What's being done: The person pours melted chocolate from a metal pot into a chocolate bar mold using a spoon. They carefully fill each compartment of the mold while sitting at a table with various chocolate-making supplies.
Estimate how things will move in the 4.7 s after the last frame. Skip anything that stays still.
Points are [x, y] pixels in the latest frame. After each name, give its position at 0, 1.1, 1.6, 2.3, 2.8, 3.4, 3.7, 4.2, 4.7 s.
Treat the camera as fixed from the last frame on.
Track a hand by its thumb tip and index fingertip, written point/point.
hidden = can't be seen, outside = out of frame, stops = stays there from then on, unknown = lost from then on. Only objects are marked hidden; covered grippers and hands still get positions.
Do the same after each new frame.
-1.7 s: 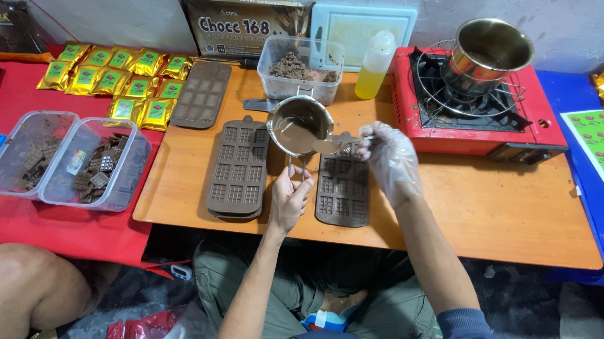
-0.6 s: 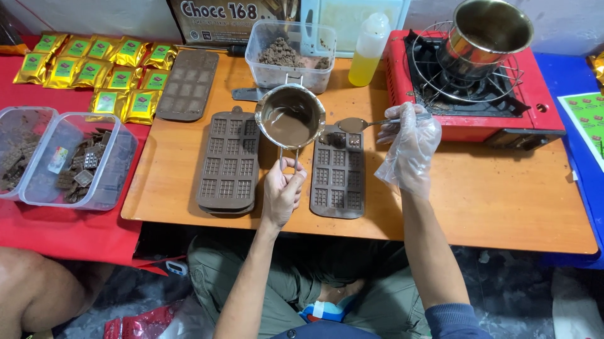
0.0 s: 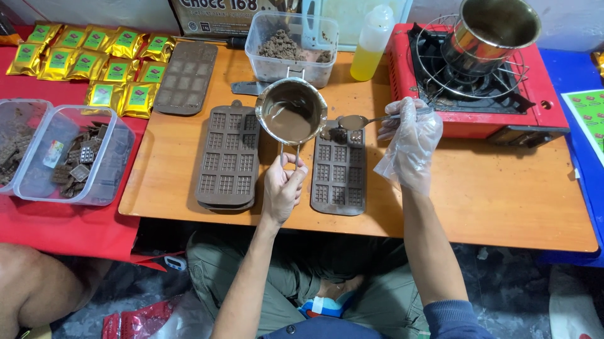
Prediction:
metal spoon: [371, 121] [374, 120] [377, 120] [378, 120] [380, 122] [387, 120] stops
right hand: [397, 102]/[391, 107] [398, 104]/[397, 106] [401, 105]/[402, 107] [402, 106]/[403, 108] [405, 106]/[406, 109] [421, 104]/[412, 110] [419, 104]/[412, 111] [420, 103]/[406, 111] [418, 103]/[403, 113]

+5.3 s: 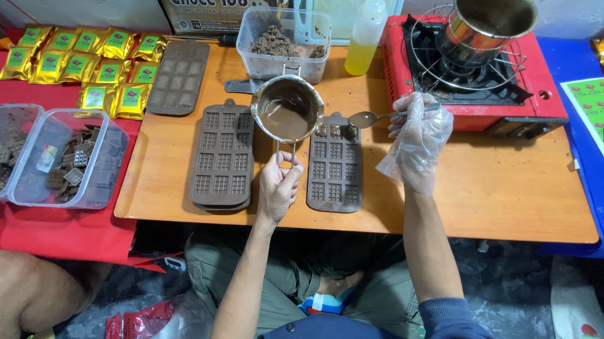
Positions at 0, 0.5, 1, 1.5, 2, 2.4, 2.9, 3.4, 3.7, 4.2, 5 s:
metal spoon: [380, 117] [384, 117] [387, 116] [390, 117] [389, 119] [392, 119] [385, 126] [383, 128] [367, 112] [318, 126] [334, 124]
right hand: [412, 95]/[398, 107] [418, 95]/[403, 105] [424, 95]/[406, 104] [429, 94]/[409, 105] [427, 96]/[408, 106] [427, 104]/[413, 110] [424, 118]/[413, 122] [424, 122]/[408, 123] [398, 101]/[395, 104] [336, 103]/[328, 114] [346, 102]/[338, 111]

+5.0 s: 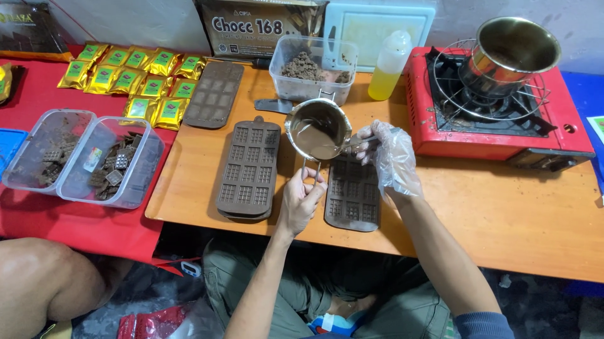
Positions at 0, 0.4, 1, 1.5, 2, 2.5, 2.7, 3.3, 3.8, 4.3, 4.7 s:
small steel melting pot with wire handle: [318, 130] [313, 128] [312, 128] [307, 127] stops
metal spoon: [355, 144] [355, 141] [374, 138] [374, 143] [369, 144] [367, 143] [366, 144] [366, 144] [368, 144] [370, 145] [373, 146]
right hand: [368, 124]/[360, 133] [391, 117]/[382, 124] [414, 121]/[402, 128] [413, 125]/[399, 135] [403, 119]/[392, 131] [397, 119]/[390, 132] [396, 119]/[389, 132] [393, 118]/[387, 130] [393, 122]/[387, 132] [399, 123]/[390, 133] [405, 122]/[394, 134]

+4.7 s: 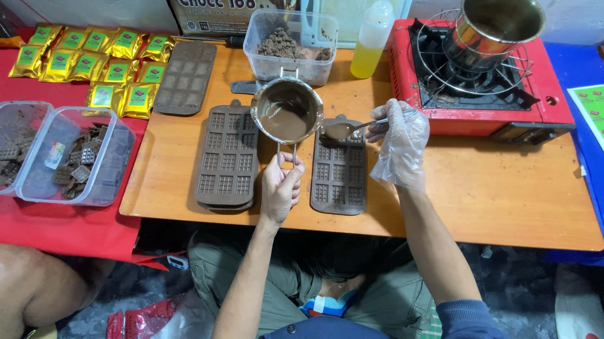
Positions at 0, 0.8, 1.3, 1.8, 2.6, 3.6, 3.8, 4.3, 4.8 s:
metal spoon: [357, 127] [356, 126] [352, 126] [359, 129] [369, 126] [367, 127] [366, 126] [368, 127] [374, 129]
right hand: [388, 100]/[378, 114] [388, 100]/[378, 113] [378, 98]/[369, 113] [392, 103]/[381, 115] [406, 101]/[395, 113] [394, 100]/[382, 114] [395, 100]/[382, 113] [397, 100]/[385, 115] [406, 100]/[393, 116]

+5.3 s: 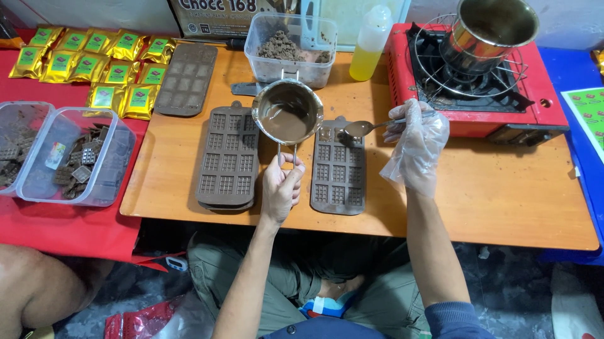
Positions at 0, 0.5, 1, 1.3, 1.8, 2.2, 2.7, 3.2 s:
metal spoon: [376, 126] [377, 122] [378, 125] [378, 129] [388, 127] [385, 130] stops
right hand: [404, 101]/[394, 114] [403, 102]/[397, 110] [412, 115]/[402, 119] [415, 120]/[403, 124] [423, 117]/[412, 121] [423, 105]/[402, 118] [414, 102]/[396, 116] [413, 102]/[396, 117]

